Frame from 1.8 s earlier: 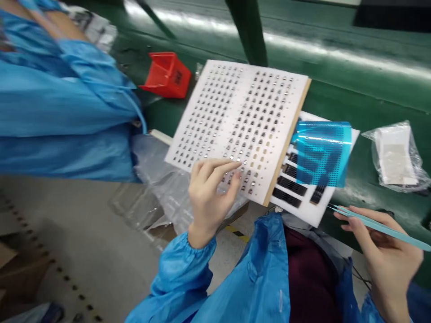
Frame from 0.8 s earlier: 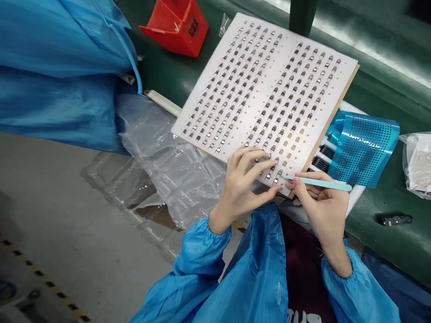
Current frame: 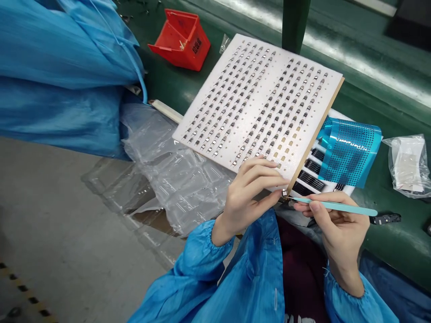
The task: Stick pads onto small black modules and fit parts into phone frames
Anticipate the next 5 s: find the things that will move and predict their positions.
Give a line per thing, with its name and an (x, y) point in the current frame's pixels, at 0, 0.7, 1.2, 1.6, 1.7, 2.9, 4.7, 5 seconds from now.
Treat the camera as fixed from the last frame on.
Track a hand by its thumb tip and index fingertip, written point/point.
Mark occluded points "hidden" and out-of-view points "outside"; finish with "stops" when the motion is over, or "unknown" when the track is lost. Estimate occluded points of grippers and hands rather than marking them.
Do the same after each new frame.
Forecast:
teal tweezers: (335, 206) (351, 221) outside outside outside outside hidden outside
small black module: (285, 193) (289, 205) (413, 225) outside outside outside hidden hidden
left hand: (282, 186)/(289, 188) (251, 192)/(254, 194) unknown
right hand: (308, 200)/(310, 199) (324, 207)/(330, 207) outside outside outside outside unknown

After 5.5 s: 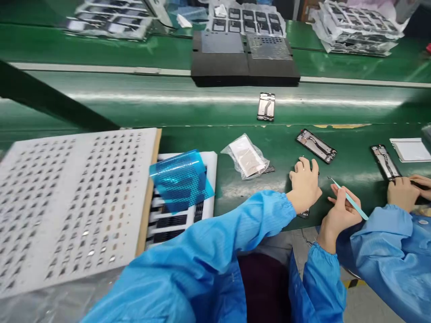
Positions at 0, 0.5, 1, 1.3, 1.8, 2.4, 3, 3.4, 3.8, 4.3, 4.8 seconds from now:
teal tweezers: (349, 198) (342, 199) (317, 210) (315, 211) (312, 211) (310, 208) (316, 188) (313, 186) (313, 185) (332, 202) (250, 206)
black phone frame with flex cable: (303, 190) (291, 200) (283, 203) (283, 203) (283, 203) (283, 203) (283, 205) (282, 206) (282, 207) (287, 207) (276, 203)
small black module: hidden hidden (290, 196) (282, 204) (277, 209) (281, 208) (292, 183) (290, 184) hidden hidden hidden
left hand: (318, 188)/(314, 160) (298, 194)/(288, 175) (287, 194)/(288, 197) (283, 197)/(280, 206) (275, 203)/(273, 214) (278, 202)/(277, 212) (278, 180)/(283, 180) (281, 183)/(286, 180) (279, 188)/(289, 182) (285, 194)/(294, 181) (184, 237)/(180, 248)
right hand: (341, 187)/(343, 189) (333, 188)/(333, 189) (305, 203)/(305, 204) (299, 207)/(300, 207) (294, 213)/(293, 208) (293, 208)/(293, 207) (302, 182)/(304, 186) (301, 179)/(302, 184) (300, 180)/(301, 184) (315, 193)/(318, 195) (234, 203)/(240, 201)

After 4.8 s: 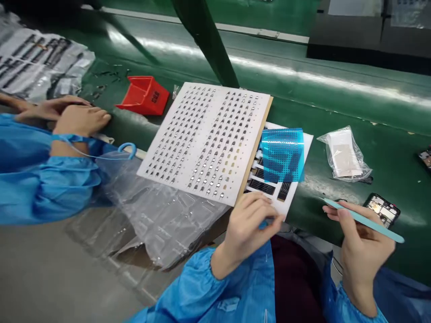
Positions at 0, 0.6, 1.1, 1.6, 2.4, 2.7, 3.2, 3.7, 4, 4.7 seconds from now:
teal tweezers: (362, 220) (301, 204) (398, 183) (388, 170) (385, 164) (386, 164) (403, 171) (427, 232) stops
black phone frame with flex cable: (376, 220) (376, 220) (376, 220) (376, 220) (376, 220) (376, 220) (376, 220) (373, 224) (370, 226) (368, 228)
left hand: (281, 210)/(280, 219) (216, 193)/(214, 192) (339, 194)/(347, 184) (338, 185)/(347, 174) (338, 186)/(348, 176) (338, 187)/(347, 176) (338, 185)/(346, 176) (372, 211)/(382, 207) (367, 205)/(379, 201) (368, 203)/(381, 202)
right hand: (341, 206)/(343, 205) (281, 201)/(281, 196) (375, 176)/(376, 177) (367, 167)/(365, 168) (364, 163)/(362, 166) (363, 164)/(363, 167) (378, 169)/(377, 171) (404, 216)/(403, 217) stops

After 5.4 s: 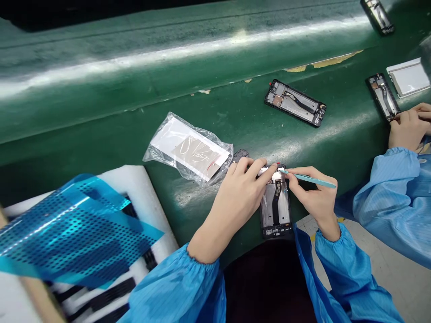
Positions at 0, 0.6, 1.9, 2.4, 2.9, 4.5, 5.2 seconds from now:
teal tweezers: (308, 179) (303, 195) (297, 205) (301, 203) (300, 202) (326, 173) (329, 172)
black phone frame with flex cable: (275, 203) (275, 202) (275, 203) (275, 202) (275, 202) (213, 30) (195, 27)
black phone frame with flex cable: (296, 103) (296, 103) (296, 103) (296, 103) (296, 103) (296, 103) (305, 107)
left hand: (263, 178)/(274, 165) (263, 178)/(274, 166) (264, 178)/(275, 167) (262, 178)/(275, 167) (263, 178)/(275, 166) (240, 64)/(207, 24) (287, 125)/(311, 96)
right hand: (292, 174)/(286, 175) (288, 183)/(277, 182) (284, 185)/(271, 184) (286, 184)/(276, 184) (286, 183)/(278, 184) (310, 169)/(307, 165) (313, 166)/(308, 165)

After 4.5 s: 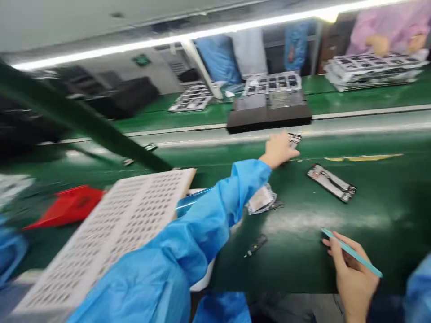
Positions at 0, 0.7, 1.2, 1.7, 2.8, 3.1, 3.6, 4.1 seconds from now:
teal tweezers: (352, 253) (356, 254) (319, 262) (260, 274) (148, 271) (140, 265) stops
black phone frame with flex cable: (290, 143) (305, 148) stops
black phone frame with flex cable: (331, 183) (339, 186) (312, 251) (279, 255) (283, 260) stops
left hand: (298, 155)/(289, 140) (323, 194)/(348, 178) (336, 266)/(333, 271) (281, 307)/(300, 300) (140, 289)/(124, 283) (138, 289)/(124, 287) (140, 289)/(125, 287) (134, 290)/(123, 288)

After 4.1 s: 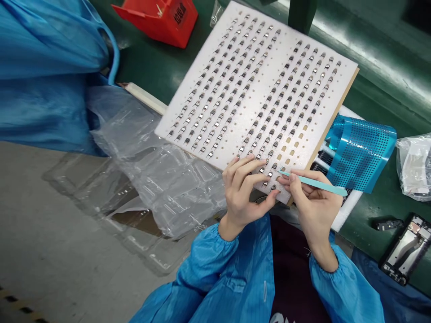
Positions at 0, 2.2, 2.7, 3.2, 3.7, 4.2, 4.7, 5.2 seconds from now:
teal tweezers: (313, 182) outside outside outside outside outside outside outside
black phone frame with flex cable: (407, 249) (407, 249) (408, 246) (394, 244) (402, 245) stops
small black module: (273, 188) (413, 231) (414, 226) (419, 228) hidden hidden hidden hidden
right hand: (289, 172)/(292, 175) outside outside outside outside outside/(424, 188) (426, 193)/(421, 188) outside/(430, 191)

